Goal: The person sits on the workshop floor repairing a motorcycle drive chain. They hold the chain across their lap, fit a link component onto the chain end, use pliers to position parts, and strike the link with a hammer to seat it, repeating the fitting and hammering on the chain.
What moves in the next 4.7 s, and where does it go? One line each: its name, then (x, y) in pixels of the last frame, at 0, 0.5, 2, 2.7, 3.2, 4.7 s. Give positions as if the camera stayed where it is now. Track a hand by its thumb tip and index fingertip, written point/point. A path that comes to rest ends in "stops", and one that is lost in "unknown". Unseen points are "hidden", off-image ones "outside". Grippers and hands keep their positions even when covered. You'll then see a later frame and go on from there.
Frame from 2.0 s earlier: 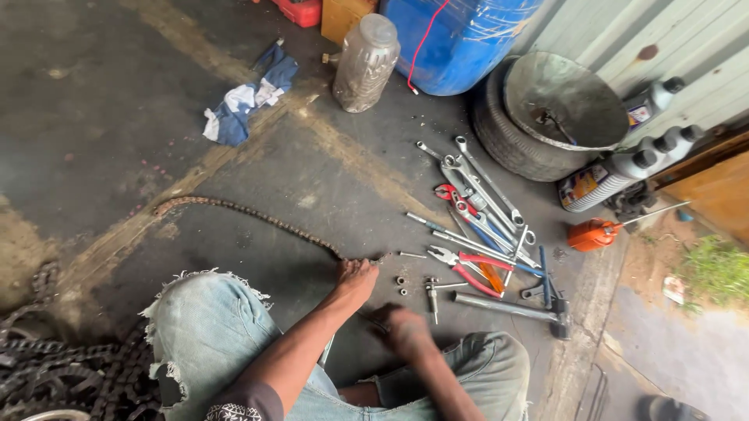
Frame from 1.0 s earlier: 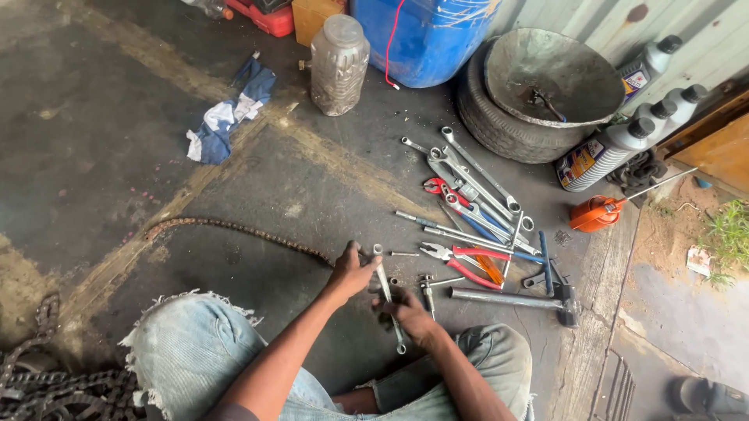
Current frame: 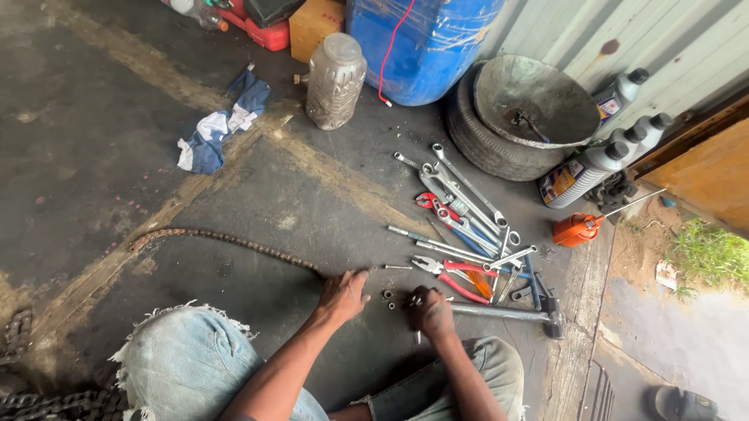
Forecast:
rusty drive chain: (248, 243) (255, 244) (260, 244) (258, 242) (261, 244) (266, 250)
small T-handle socket tool: (418, 313) (392, 332) (391, 342) stops
thin steel pin punch: (398, 267) (398, 267) (398, 267) (403, 263) (386, 271) (362, 259)
left hand: (367, 296)/(362, 279) (368, 315)/(368, 294) (355, 277)/(357, 270) (364, 284)/(365, 270) (356, 276)/(360, 276) (359, 273)/(365, 266)
right hand: (411, 304)/(415, 293) (403, 310)/(402, 300) (388, 292)/(381, 270) (400, 272)/(404, 264) (382, 275)/(388, 271) (526, 308)/(529, 318)

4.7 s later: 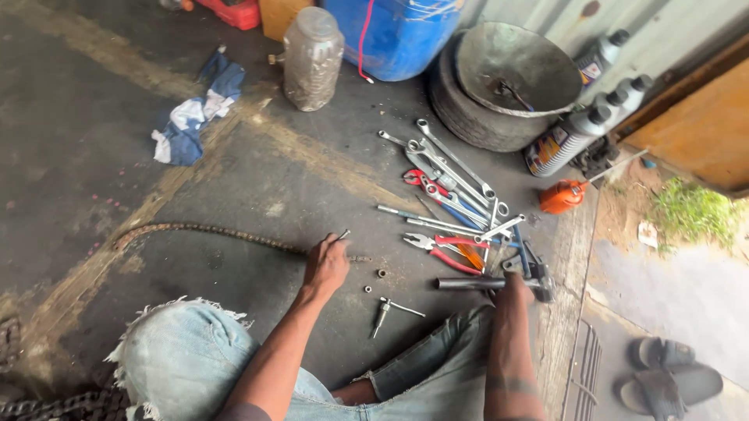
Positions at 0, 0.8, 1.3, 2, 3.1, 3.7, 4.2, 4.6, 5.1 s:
metal-handled hammer: (503, 284) (517, 270) (387, 285) (364, 282) (367, 283) (371, 286) (373, 285) (378, 283) (365, 286)
left hand: (341, 250)/(347, 242) (339, 258)/(338, 255) (341, 254)/(340, 257) (342, 255)/(342, 257) (340, 254)/(341, 257) (337, 255)/(338, 256) (339, 254)/(339, 253) (336, 258)/(335, 261) (342, 259)/(340, 257)
right hand: (507, 269)/(511, 278) (516, 252)/(516, 252) (376, 296)/(398, 260) (357, 297)/(366, 268) (359, 297)/(372, 276) (361, 298)/(375, 272) (365, 297)/(378, 273) (368, 296)/(386, 265) (358, 298)/(371, 282)

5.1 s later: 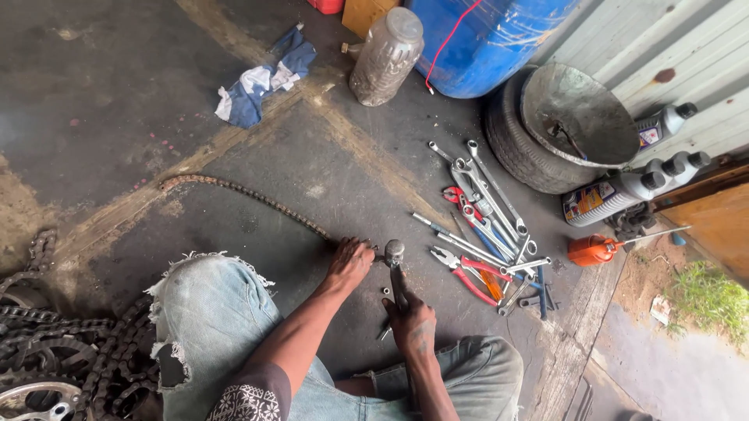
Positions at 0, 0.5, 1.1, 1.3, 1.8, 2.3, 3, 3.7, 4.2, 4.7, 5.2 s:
metal-handled hammer: (399, 290) (400, 289) (400, 282) (403, 290) (403, 287) (400, 287) (400, 289) (407, 287) (415, 288) (412, 287) (402, 283)
right hand: (386, 301)/(400, 288) (385, 300)/(400, 291) (396, 301)/(407, 286) (392, 306)/(407, 278) (393, 300)/(408, 283) (391, 299)/(405, 276) (390, 300)/(405, 276) (398, 303)/(410, 279) (403, 300)/(423, 274) (401, 297)/(421, 273) (393, 295)/(407, 274)

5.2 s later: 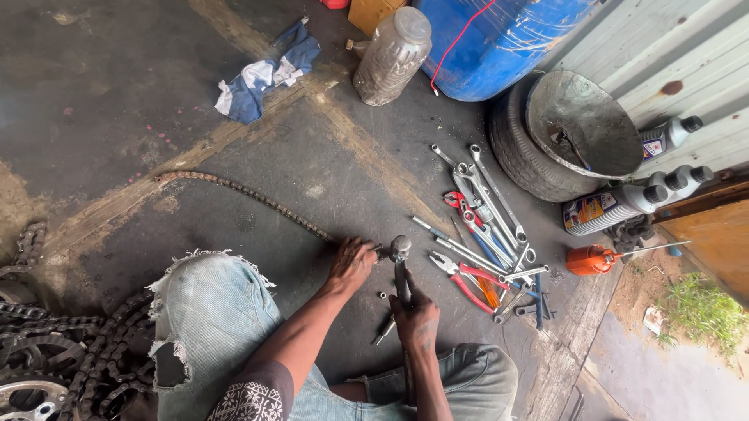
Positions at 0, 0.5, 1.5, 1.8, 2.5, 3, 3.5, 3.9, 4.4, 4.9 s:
metal-handled hammer: (403, 288) (409, 289) (409, 288) (400, 288) (397, 290) (400, 291) (419, 301) (415, 303) (430, 272) (430, 272)
left hand: (370, 258)/(371, 259) (373, 259)/(374, 255) (367, 260)/(369, 260) (367, 261)/(369, 261) (370, 262)/(369, 260) (372, 267)/(371, 264) (367, 264)/(368, 262) (369, 263)/(369, 260) (369, 258)/(369, 252) (357, 239)/(356, 241)
right hand: (393, 299)/(407, 278) (399, 302)/(415, 276) (399, 299)/(417, 271) (393, 299)/(403, 285) (390, 301)/(401, 297) (396, 306)/(405, 294) (407, 312)/(427, 287) (403, 308)/(426, 280) (393, 258)/(388, 252) (372, 265)/(372, 257)

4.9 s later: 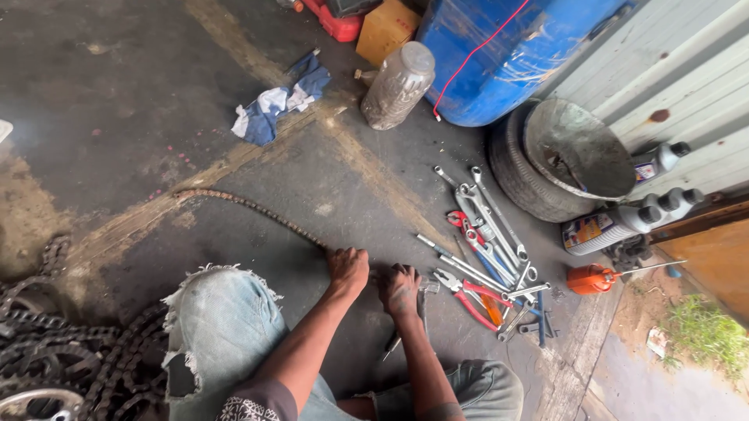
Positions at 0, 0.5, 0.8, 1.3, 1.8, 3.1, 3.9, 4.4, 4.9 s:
rusty drive chain: (282, 220) (284, 222) (283, 224) (288, 227) (291, 227) stops
thin steel pin punch: (377, 256) (377, 247) (375, 249) (365, 269) (365, 271) (378, 266) (384, 269) stops
left hand: (362, 255)/(361, 258) (379, 249)/(380, 234) (375, 253)/(373, 249) (356, 273)/(356, 265) (356, 271)/(357, 268) (387, 273)/(384, 265) stops
right hand: (377, 281)/(377, 273) (395, 296)/(399, 275) (406, 300)/(408, 291) (389, 288)/(381, 277) (390, 287)/(385, 276) (387, 287)/(387, 279) (386, 284)/(388, 276) (386, 284)/(388, 275) (392, 282)/(403, 265)

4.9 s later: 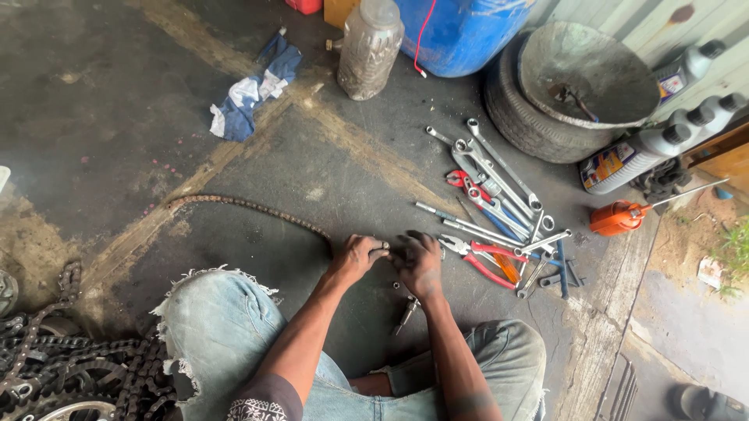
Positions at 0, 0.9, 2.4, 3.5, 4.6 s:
metal-handled hammer: (438, 255) (425, 294) (392, 291) stops
right hand: (390, 258)/(400, 239) (417, 278)/(415, 285) (384, 284)/(402, 257) stops

